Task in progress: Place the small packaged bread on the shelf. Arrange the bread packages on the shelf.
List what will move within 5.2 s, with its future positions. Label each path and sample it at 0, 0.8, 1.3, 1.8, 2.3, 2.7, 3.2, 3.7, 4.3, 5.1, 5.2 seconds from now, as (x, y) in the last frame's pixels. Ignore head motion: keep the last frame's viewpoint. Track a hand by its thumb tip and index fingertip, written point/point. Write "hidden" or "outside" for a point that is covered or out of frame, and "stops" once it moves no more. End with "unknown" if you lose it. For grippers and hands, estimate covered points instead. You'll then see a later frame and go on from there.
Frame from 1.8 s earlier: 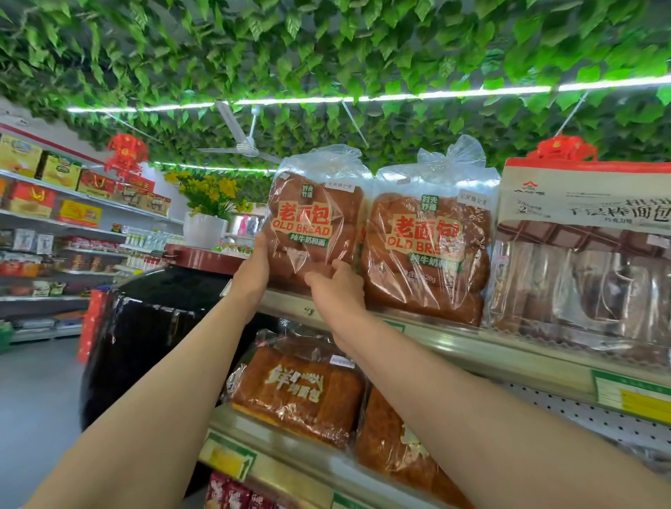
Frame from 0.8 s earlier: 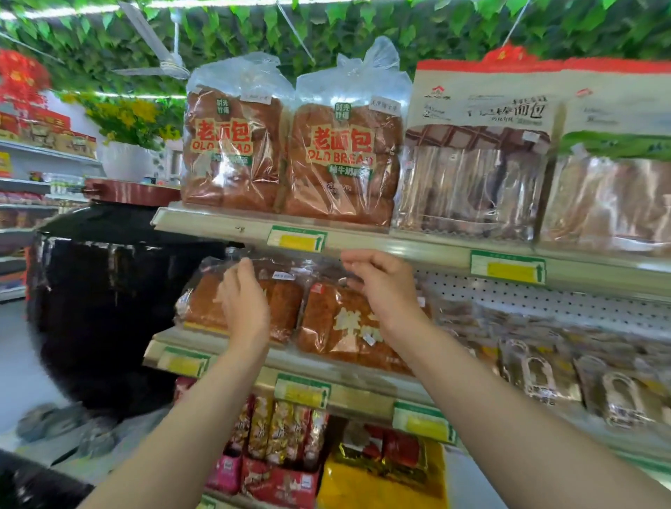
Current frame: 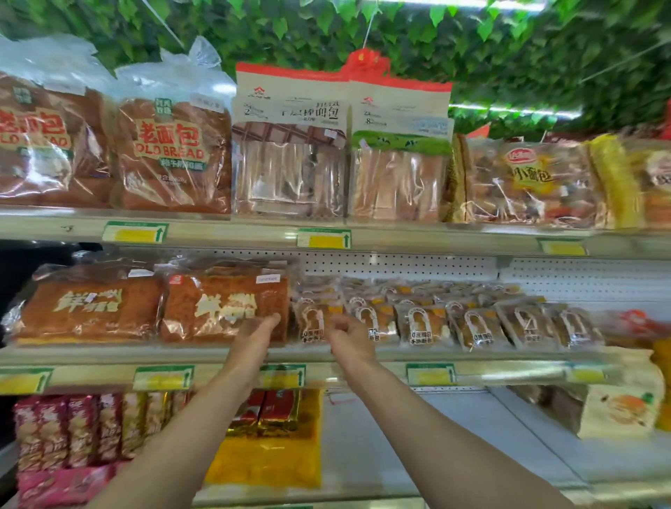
left hand: (279, 315)/(269, 320) (433, 341)/(404, 344) (534, 384)/(489, 383) (534, 367)/(487, 359) (517, 334)/(476, 327) (506, 328)/(469, 326) (510, 331)/(474, 328) (509, 331)/(478, 328) (471, 361)/(438, 370) outside outside
right hand: (328, 327)/(325, 318) (472, 371)/(457, 350) (595, 412)/(577, 392) (607, 376)/(597, 368) (598, 350)/(590, 345) (592, 335)/(592, 331) (579, 331)/(599, 323) (572, 326)/(596, 325) (515, 343)/(515, 334) outside outside

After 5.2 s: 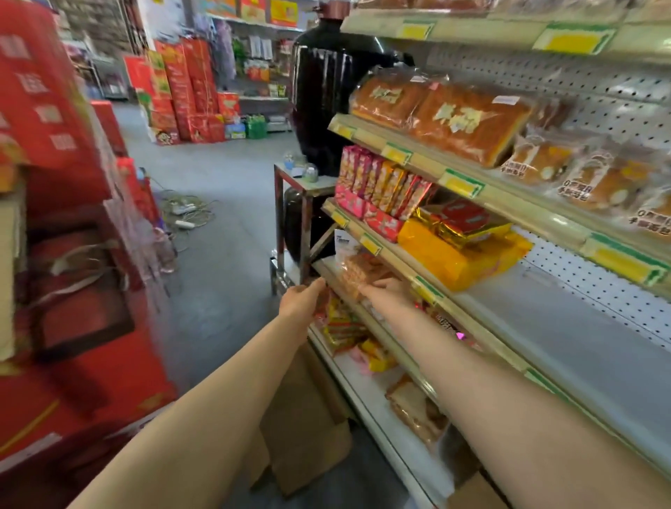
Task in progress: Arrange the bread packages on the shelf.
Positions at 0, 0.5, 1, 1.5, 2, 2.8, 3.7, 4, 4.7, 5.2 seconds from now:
empty brown cardboard box: (299, 420) (299, 420) (299, 420) (299, 420) (299, 420) (296, 421) (295, 426) (289, 413) (291, 392) (306, 423)
left hand: (330, 276)/(321, 292) (281, 275)/(273, 288) (268, 286)/(262, 298) (264, 305)/(257, 318) (262, 347)/(254, 356) (258, 391)/(244, 397) (244, 386)/(238, 393) (235, 369)/(229, 377) (218, 354)/(214, 361) (219, 377)/(215, 381)
right hand: (361, 283)/(369, 288) (314, 282)/(318, 288) (298, 287)/(306, 294) (305, 300)/(313, 308) (304, 334)/(314, 343) (309, 361)/(317, 355) (313, 356)/(318, 360) (312, 340)/(317, 344) (324, 313)/(333, 323) (349, 344)/(359, 349)

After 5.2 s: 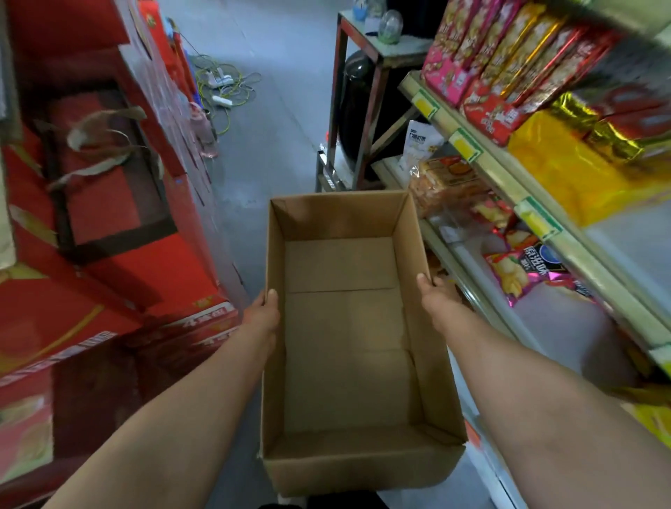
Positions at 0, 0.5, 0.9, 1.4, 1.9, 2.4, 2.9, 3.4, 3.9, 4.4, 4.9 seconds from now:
empty brown cardboard box: (351, 336) (352, 400) (345, 504) outside outside outside outside outside outside hidden hidden
left hand: (270, 291)/(265, 291) (257, 399)/(250, 393) outside outside unknown
right hand: (421, 274)/(428, 279) (423, 329)/(426, 330) (401, 421)/(403, 417) outside outside unknown

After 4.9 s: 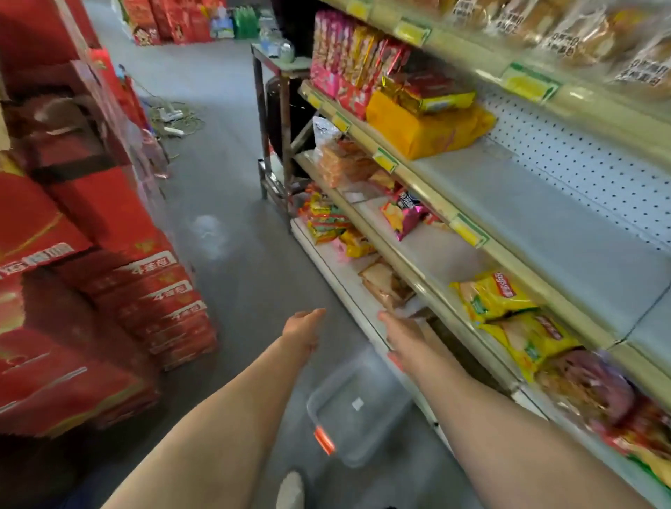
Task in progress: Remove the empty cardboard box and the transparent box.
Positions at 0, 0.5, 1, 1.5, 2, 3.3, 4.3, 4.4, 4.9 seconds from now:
transparent plastic box with orange latches: (359, 407) (359, 407) (359, 407) (361, 408) (354, 410) (234, 376) outside outside hidden
left hand: (324, 309)/(318, 317) (359, 326)/(356, 328) (369, 354)/(363, 354) (353, 371)/(344, 368) (343, 372)/(331, 368) (159, 386)/(162, 406) unknown
right hand: (377, 314)/(383, 330) (409, 345)/(410, 366) (409, 379)/(406, 395) (392, 404)/(399, 419) (381, 400)/(393, 415) (255, 319)/(263, 318) outside outside unknown

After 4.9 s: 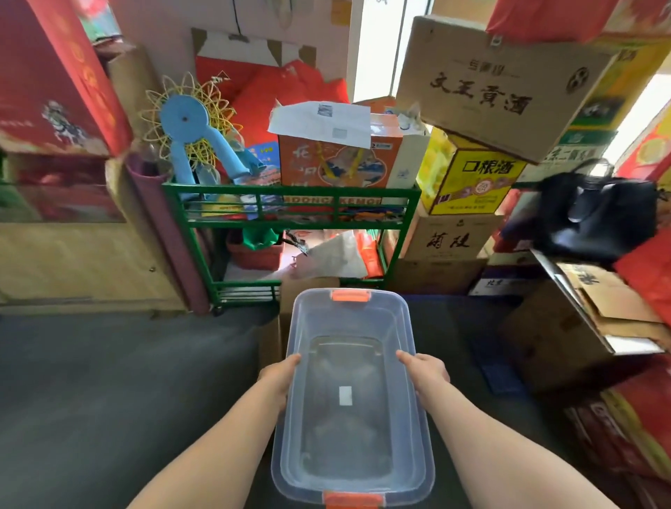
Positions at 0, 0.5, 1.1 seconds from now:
transparent plastic box with orange latches: (350, 397) (336, 358) (325, 346)
left hand: (304, 357)/(296, 371) (289, 325)/(288, 339) (288, 302)/(266, 322)
right hand: (397, 352)/(410, 362) (373, 313)/(388, 320) (358, 295)/(372, 299)

